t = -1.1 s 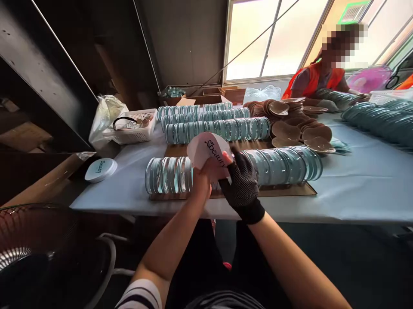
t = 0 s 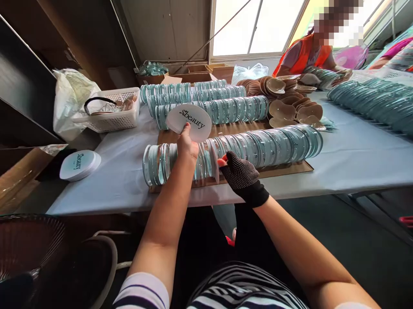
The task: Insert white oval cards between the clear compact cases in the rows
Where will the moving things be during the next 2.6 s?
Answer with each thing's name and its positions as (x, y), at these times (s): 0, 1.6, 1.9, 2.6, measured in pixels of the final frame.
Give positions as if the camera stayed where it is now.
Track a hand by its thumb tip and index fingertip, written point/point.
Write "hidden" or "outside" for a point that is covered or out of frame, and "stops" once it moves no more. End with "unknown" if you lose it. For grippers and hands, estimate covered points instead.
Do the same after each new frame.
right hand: (219, 160)/(221, 162) (224, 143)/(231, 120) unknown

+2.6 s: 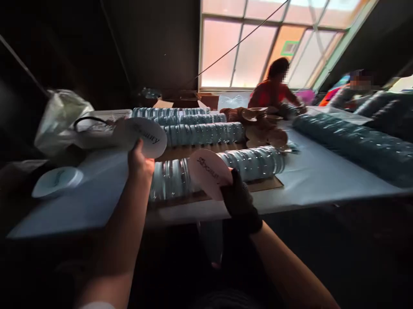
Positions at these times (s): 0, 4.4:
right hand: (219, 184)/(217, 172) (177, 174)/(173, 166)

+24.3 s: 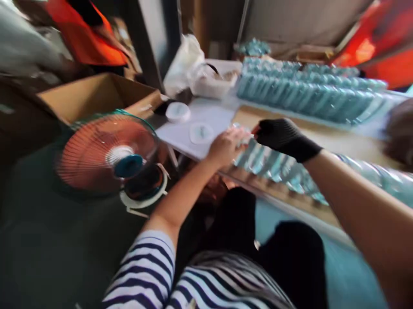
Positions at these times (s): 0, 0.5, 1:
left hand: (245, 146)/(248, 136) (257, 150)/(264, 137) (264, 153)/(276, 145)

